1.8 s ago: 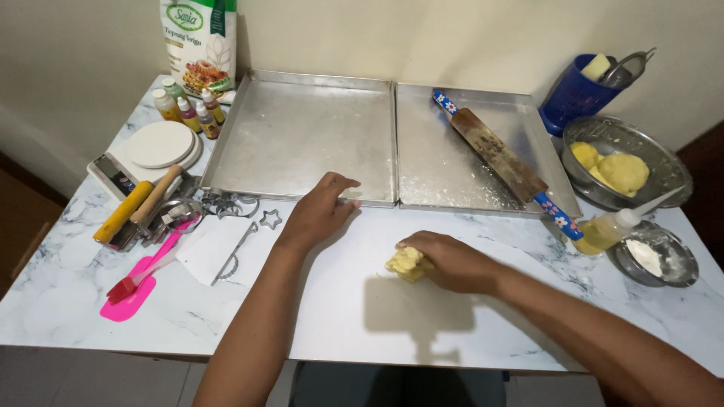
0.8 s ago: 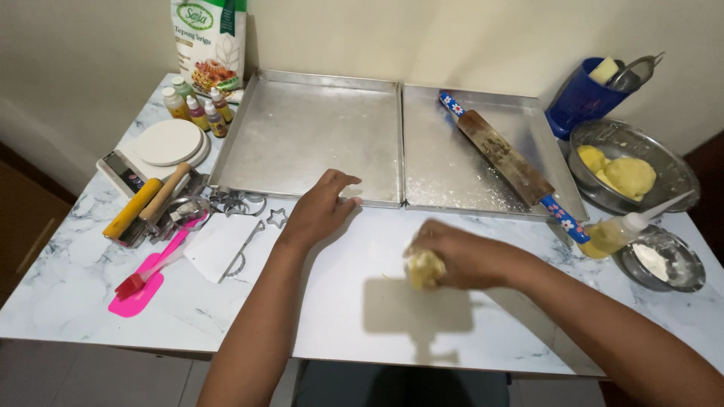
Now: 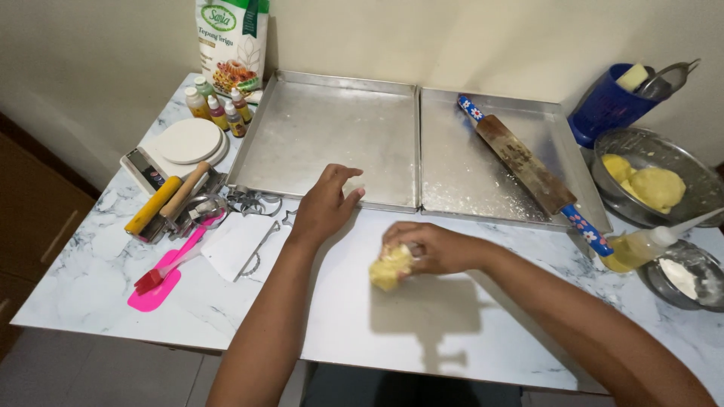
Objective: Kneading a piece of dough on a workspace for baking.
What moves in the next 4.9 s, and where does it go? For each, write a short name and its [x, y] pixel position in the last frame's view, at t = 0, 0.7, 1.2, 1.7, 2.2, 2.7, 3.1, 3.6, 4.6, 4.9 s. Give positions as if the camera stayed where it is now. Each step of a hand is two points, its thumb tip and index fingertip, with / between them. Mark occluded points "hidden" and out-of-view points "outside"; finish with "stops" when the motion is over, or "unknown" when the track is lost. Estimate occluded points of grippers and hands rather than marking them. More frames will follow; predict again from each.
small yellow dough ball: [390, 268] [403, 301] [411, 231] [409, 260] [432, 237] [430, 259] [423, 245] [421, 255] [415, 263] [422, 262]
left hand: [364, 191]/[361, 173] [364, 194]/[361, 175] [365, 194]/[364, 176] [366, 193]/[364, 176] [367, 195]/[365, 178] [368, 196]/[365, 178] [369, 198]/[366, 181] [371, 199]/[367, 181] stops
right hand: [396, 274]/[379, 255] [415, 304]/[398, 289] [417, 243]/[411, 222] [418, 269]/[401, 248] [430, 242]/[438, 228] [438, 266]/[423, 239] [426, 240]/[420, 217] [425, 245]/[415, 228] [421, 259]/[415, 252] [439, 265]/[415, 241]

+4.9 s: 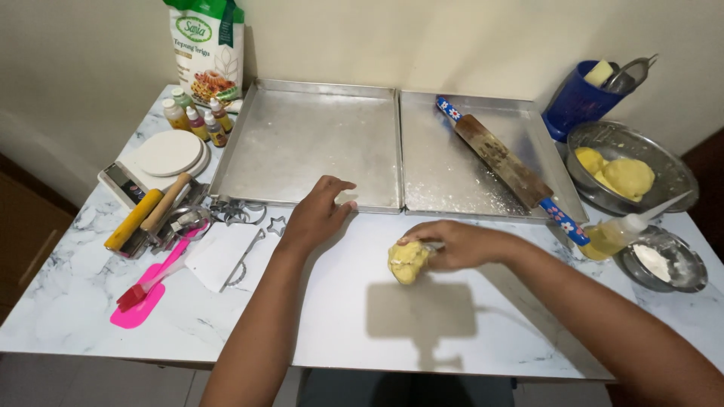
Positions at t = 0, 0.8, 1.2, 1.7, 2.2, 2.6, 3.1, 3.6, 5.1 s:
left hand: [356, 204]/[353, 186] [359, 205]/[356, 188] [361, 206]/[358, 188] [359, 207]/[358, 189] [360, 206]/[358, 190] [360, 208]/[358, 192] [362, 208]/[361, 192] [360, 208]/[359, 192] [367, 210]/[366, 193]
right hand: [423, 262]/[399, 240] [403, 262]/[393, 245] [408, 249]/[390, 244] [424, 249]/[393, 227] [420, 260]/[394, 237] [412, 270]/[388, 247] [410, 260]/[395, 251] [421, 269]/[394, 243] [401, 263]/[392, 255]

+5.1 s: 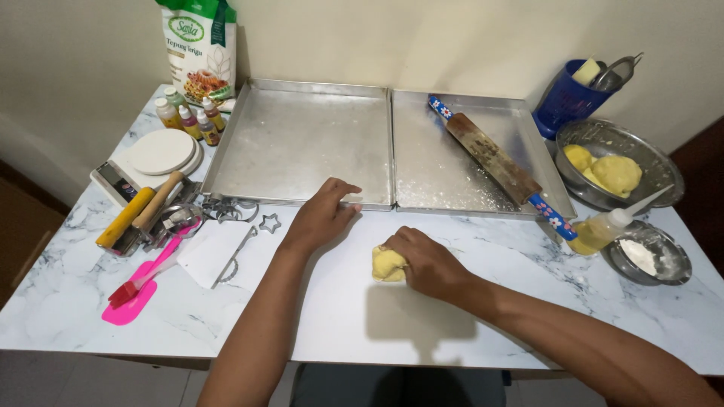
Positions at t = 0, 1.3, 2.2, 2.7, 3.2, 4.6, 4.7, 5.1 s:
small yellow dough ball: [389, 263] [415, 254] [410, 248] [397, 249] [387, 250] [382, 256] [381, 255] [382, 250]
right hand: [395, 259]/[386, 251] [426, 272]/[400, 240] [425, 259]/[415, 220] [404, 258]/[406, 226] [389, 265]/[380, 231] [390, 250]/[376, 246] [389, 249]/[376, 243] [389, 246]/[382, 237]

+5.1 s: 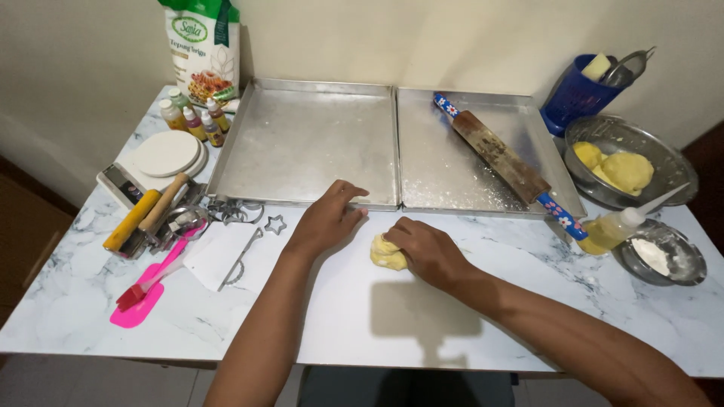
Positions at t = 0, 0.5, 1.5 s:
small yellow dough ball: [388, 252] [402, 259] [390, 262]
right hand: [395, 248]/[388, 239] [413, 261]/[393, 236] [405, 264]/[393, 254]

